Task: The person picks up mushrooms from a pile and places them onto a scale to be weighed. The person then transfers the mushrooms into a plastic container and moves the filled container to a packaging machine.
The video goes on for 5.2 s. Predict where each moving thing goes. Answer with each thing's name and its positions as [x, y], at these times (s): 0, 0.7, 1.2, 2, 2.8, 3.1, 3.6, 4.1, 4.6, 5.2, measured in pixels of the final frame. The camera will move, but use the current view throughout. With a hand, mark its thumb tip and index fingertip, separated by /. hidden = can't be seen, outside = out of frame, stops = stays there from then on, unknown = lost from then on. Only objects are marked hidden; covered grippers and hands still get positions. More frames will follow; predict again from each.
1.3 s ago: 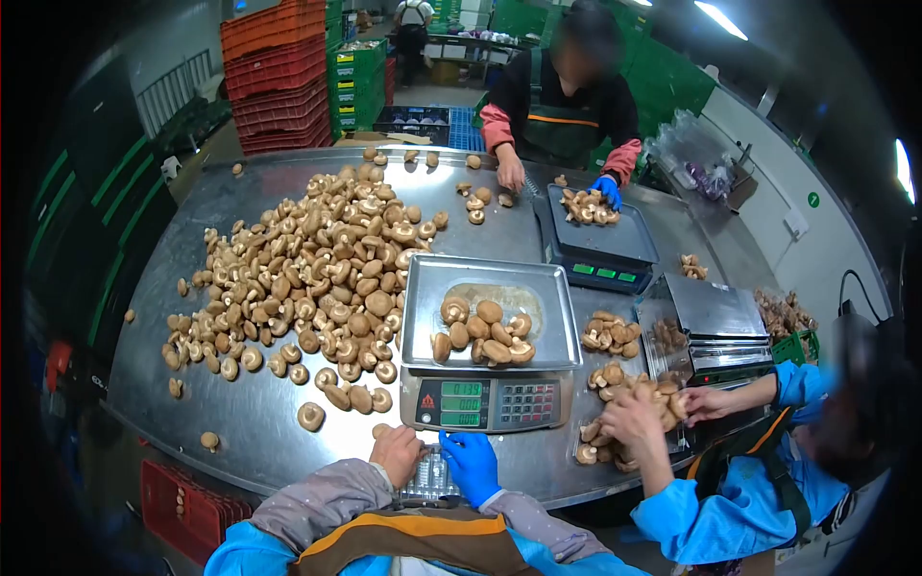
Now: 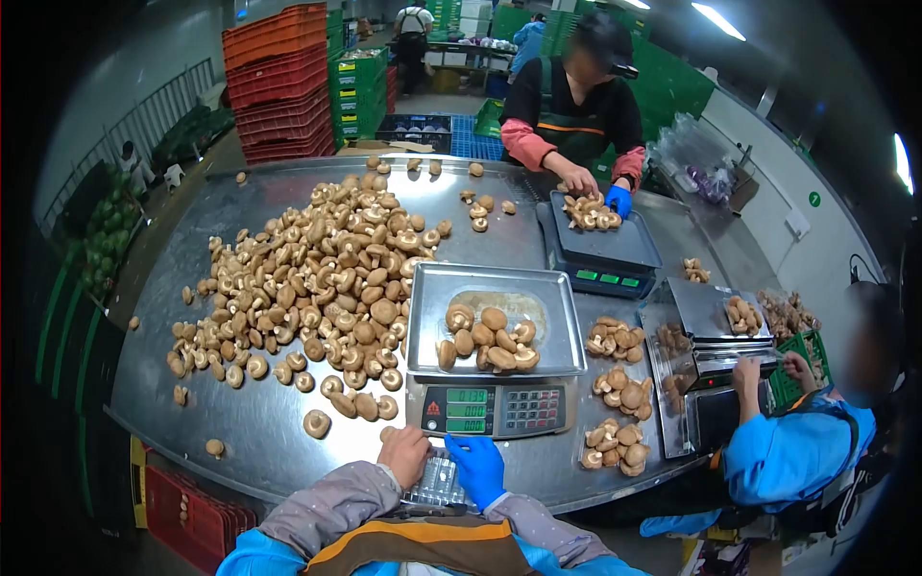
large brown mushroom: [366, 406] [366, 406] [366, 406] [366, 406] [366, 406] [366, 406] [366, 406] [360, 408] [392, 389] [444, 355]
medium brown mushroom: [388, 408] [388, 408] [388, 408] [388, 408] [388, 408] [388, 408] [388, 408] [388, 408] [435, 382] [508, 340]
left hand: [429, 454]/[428, 449] [426, 458]/[427, 457] [428, 449]/[430, 449] [425, 449]/[427, 449] [424, 451]/[426, 451] [433, 470]/[431, 462] [418, 507]/[434, 486] [380, 420]/[385, 396] [358, 432]/[364, 423] [368, 436]/[366, 413]
right hand: [458, 458]/[448, 441] [457, 463]/[445, 454] [459, 456]/[448, 445] [455, 466]/[451, 451] [472, 464]/[454, 446] [458, 471]/[446, 463] [453, 506]/[449, 496] [483, 427]/[480, 416] [377, 410]/[372, 396] [489, 338]/[495, 325]

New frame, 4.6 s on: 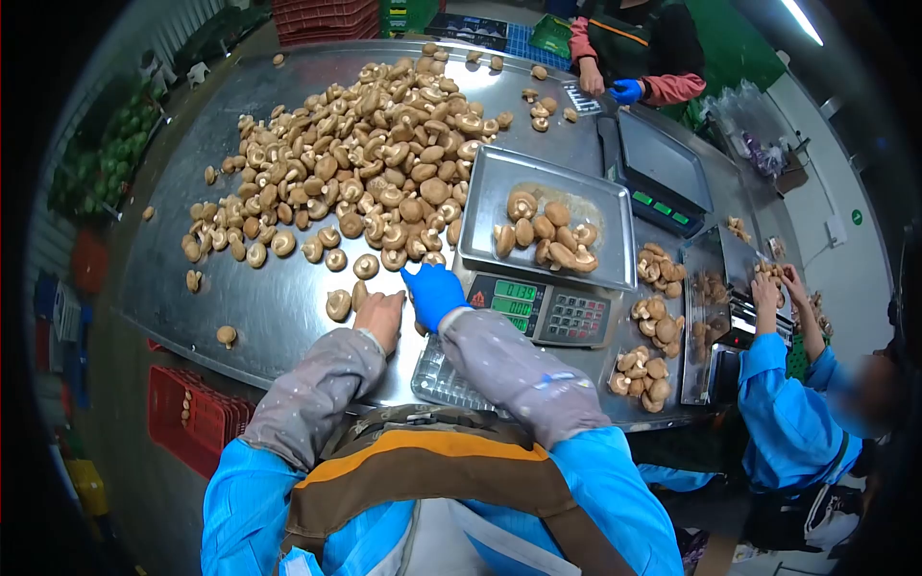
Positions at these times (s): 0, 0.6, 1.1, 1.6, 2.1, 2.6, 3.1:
large brown mushroom: [449, 269] [528, 235] [528, 235] [528, 235] hidden hidden hidden
medium brown mushroom: [489, 270] [581, 237] hidden hidden hidden hidden hidden
small round mushroom: [422, 327] [422, 327] [427, 328] [563, 250] hidden hidden hidden
left hand: [392, 318]/[400, 308] [403, 324]/[405, 297] [418, 337]/[432, 328] [523, 287]/[494, 231] [536, 261]/[538, 190] [537, 261]/[539, 184] [532, 254]/[518, 185]
right hand: [416, 295]/[413, 279] [563, 231]/[571, 218] [442, 346]/[438, 334] [552, 259]/[562, 229] [561, 219]/[580, 187] [580, 215]/[591, 192] [587, 219]/[586, 209]

